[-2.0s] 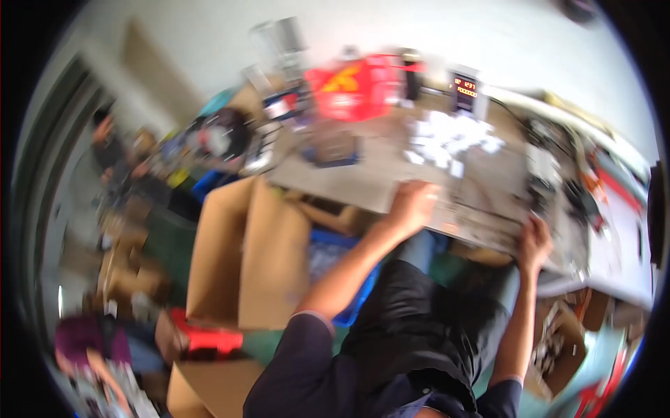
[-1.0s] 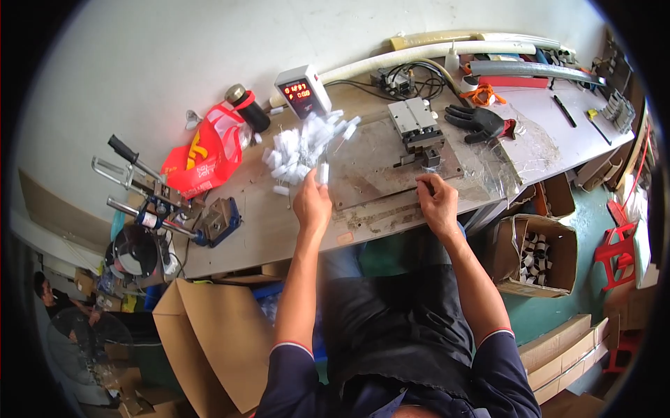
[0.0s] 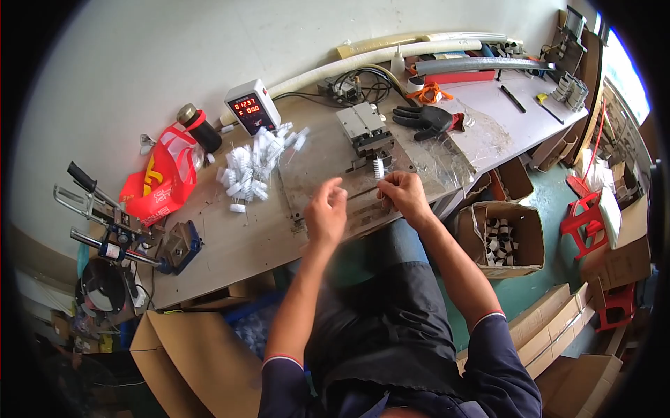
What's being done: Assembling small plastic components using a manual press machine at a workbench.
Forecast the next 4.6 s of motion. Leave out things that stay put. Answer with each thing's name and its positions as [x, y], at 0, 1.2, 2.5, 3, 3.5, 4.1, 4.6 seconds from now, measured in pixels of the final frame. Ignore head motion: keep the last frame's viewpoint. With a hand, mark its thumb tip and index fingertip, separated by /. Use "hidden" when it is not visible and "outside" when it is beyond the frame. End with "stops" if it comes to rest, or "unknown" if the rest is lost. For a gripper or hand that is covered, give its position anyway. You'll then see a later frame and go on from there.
small white bristle brush: [379, 168] [381, 162] [366, 163] [362, 170] [342, 163] [343, 177] [352, 184]
small white bristle brush: hidden hidden hidden hidden hidden [358, 160] [379, 168]
left hand: [341, 192]/[337, 180] [330, 176]/[328, 172] [348, 176]/[348, 168] [346, 189]/[351, 187] [339, 169]/[335, 161] [352, 180]/[347, 185] [364, 183]/[361, 182]
right hand: [380, 182]/[380, 191] [387, 172]/[391, 175] [380, 168]/[385, 173] [379, 163]/[376, 165] [366, 170]/[365, 169] [363, 176]/[364, 177] [383, 183]/[381, 188]

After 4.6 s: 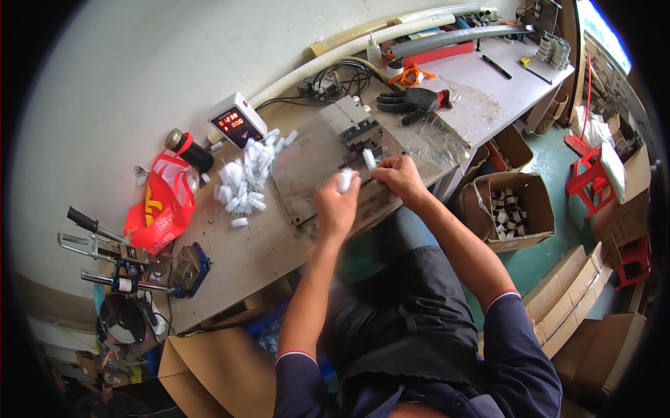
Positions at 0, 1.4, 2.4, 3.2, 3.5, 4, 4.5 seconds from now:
small white bristle brush: [344, 180] [333, 172] hidden hidden hidden hidden hidden
bunch of white bristle brushes: hidden hidden [286, 179] [257, 177] [296, 174] [349, 184] [310, 166]
left hand: [356, 177]/[353, 175] [336, 170]/[331, 165] [288, 194]/[288, 184] [261, 188]/[256, 183] [309, 181]/[307, 185] [360, 189]/[359, 192] [314, 169]/[315, 169]
right hand: [375, 173]/[375, 178] [368, 158]/[376, 166] [372, 161]/[381, 168] [367, 164]/[374, 169] [360, 171]/[364, 174] [363, 181]/[361, 185] [379, 173]/[381, 173]

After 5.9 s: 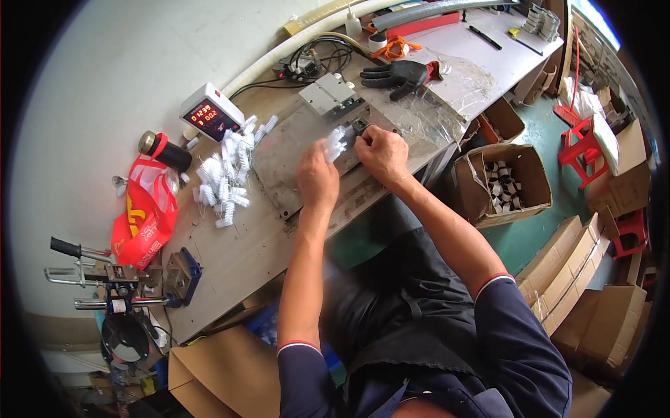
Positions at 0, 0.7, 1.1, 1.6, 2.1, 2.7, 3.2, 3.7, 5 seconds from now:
bunch of white bristle brushes: [334, 144] [278, 159] [237, 190] [214, 196] [236, 183] [258, 160] [254, 161] [309, 179] [282, 146]
small white bristle brush: hidden hidden hidden hidden hidden hidden hidden [328, 164] [353, 127]
left hand: [326, 153]/[324, 141] [288, 176]/[282, 164] [247, 190]/[248, 178] [227, 199]/[230, 198] [239, 199]/[233, 190] [257, 174]/[251, 164] [259, 179]/[257, 172] [340, 189]/[341, 181] [292, 158]/[293, 150]
right hand: [358, 139]/[365, 141] [364, 126]/[365, 131] [371, 119]/[368, 123] [372, 123]/[368, 125] [373, 127]/[369, 129] [375, 124]/[375, 127] [363, 138]/[365, 137] [336, 173]/[337, 179] [362, 137]/[368, 137]

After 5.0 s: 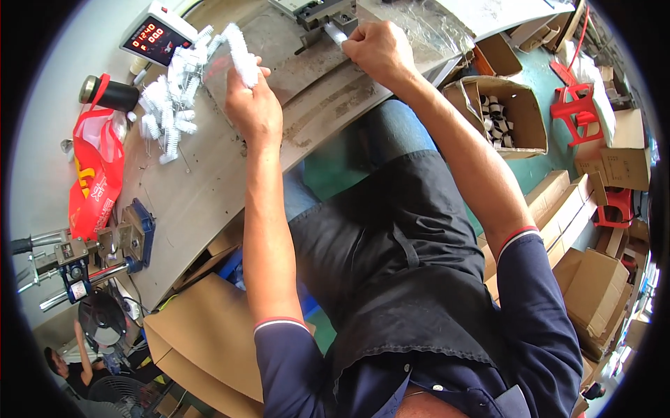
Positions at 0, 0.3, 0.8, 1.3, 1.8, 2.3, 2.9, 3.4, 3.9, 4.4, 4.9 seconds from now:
bunch of white bristle brushes: [242, 56] [247, 58] [243, 62] [280, 44] [326, 37] [202, 86] [170, 130] [159, 130] [205, 100] [299, 72] [231, 67]
small white bristle brush: hidden hidden hidden hidden hidden hidden hidden hidden hidden [321, 52] [337, 36]
left hand: [255, 70]/[257, 61] [255, 69]/[257, 60] [251, 74]/[254, 63] [277, 63]/[277, 49] [310, 55]/[307, 37] [220, 97]/[217, 89] [171, 141]/[165, 146] [166, 141]/[161, 145] [225, 107]/[222, 109] [327, 77]/[332, 84] [243, 65]/[248, 63]
right hand: [347, 44]/[354, 46] [347, 41]/[354, 44] [344, 39]/[349, 42] [346, 36]/[350, 40] [343, 36]/[347, 39] [338, 33]/[343, 37] [342, 37]/[347, 39] [340, 37]/[347, 41] [319, 63]/[322, 63] [332, 65]/[330, 74] [349, 47]/[354, 48]

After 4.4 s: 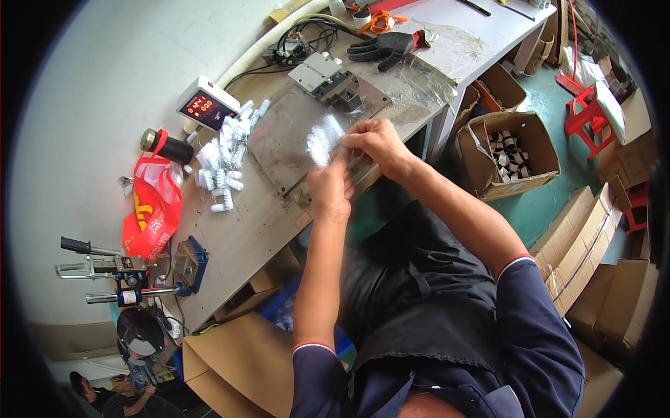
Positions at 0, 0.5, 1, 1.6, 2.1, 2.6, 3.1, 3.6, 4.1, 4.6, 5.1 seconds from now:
bunch of white bristle brushes: [319, 145] [270, 140] [273, 140] [279, 141] [327, 115] [334, 114] [294, 140] [214, 266] hidden hidden hidden
small white bristle brush: [334, 127] [347, 110] [345, 107] [343, 104] hidden hidden hidden hidden hidden hidden hidden
left hand: [340, 147]/[344, 152] [279, 139]/[282, 136] [285, 141]/[289, 138] [285, 146]/[281, 138] [319, 134]/[315, 130] [322, 130]/[321, 128] [310, 150]/[313, 148] [230, 270]/[233, 264] [225, 383]/[216, 384] [202, 211]/[196, 204] [206, 191]/[201, 182]
right hand: [343, 138]/[343, 144] [357, 119]/[362, 118] [357, 117]/[362, 118] [354, 112]/[360, 113] [350, 114]/[356, 115] [348, 113]/[354, 115] [350, 112]/[356, 115] [353, 111]/[357, 113] [352, 112]/[357, 115] [355, 114]/[361, 116] [355, 115]/[362, 117]

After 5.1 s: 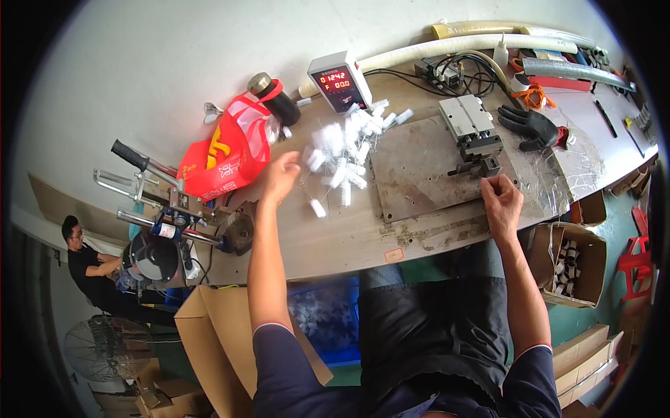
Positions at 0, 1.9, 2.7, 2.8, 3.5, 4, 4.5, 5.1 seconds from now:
small white bristle brush: hidden hidden hidden hidden [457, 210] [477, 177] [479, 170] [480, 166]
left hand: [297, 164]/[295, 152] [315, 105]/[316, 100] [432, 200]/[445, 192] [435, 203]/[448, 196] [453, 198]/[454, 192] [427, 156]/[426, 151] [433, 160]/[434, 156] [438, 158]/[433, 152]
right hand: [486, 181]/[488, 185] [490, 192]/[492, 200] [462, 199]/[459, 203] [462, 201]/[459, 205] [475, 225]/[475, 223] [484, 192]/[485, 192] [487, 184]/[488, 187] [490, 178]/[493, 181]

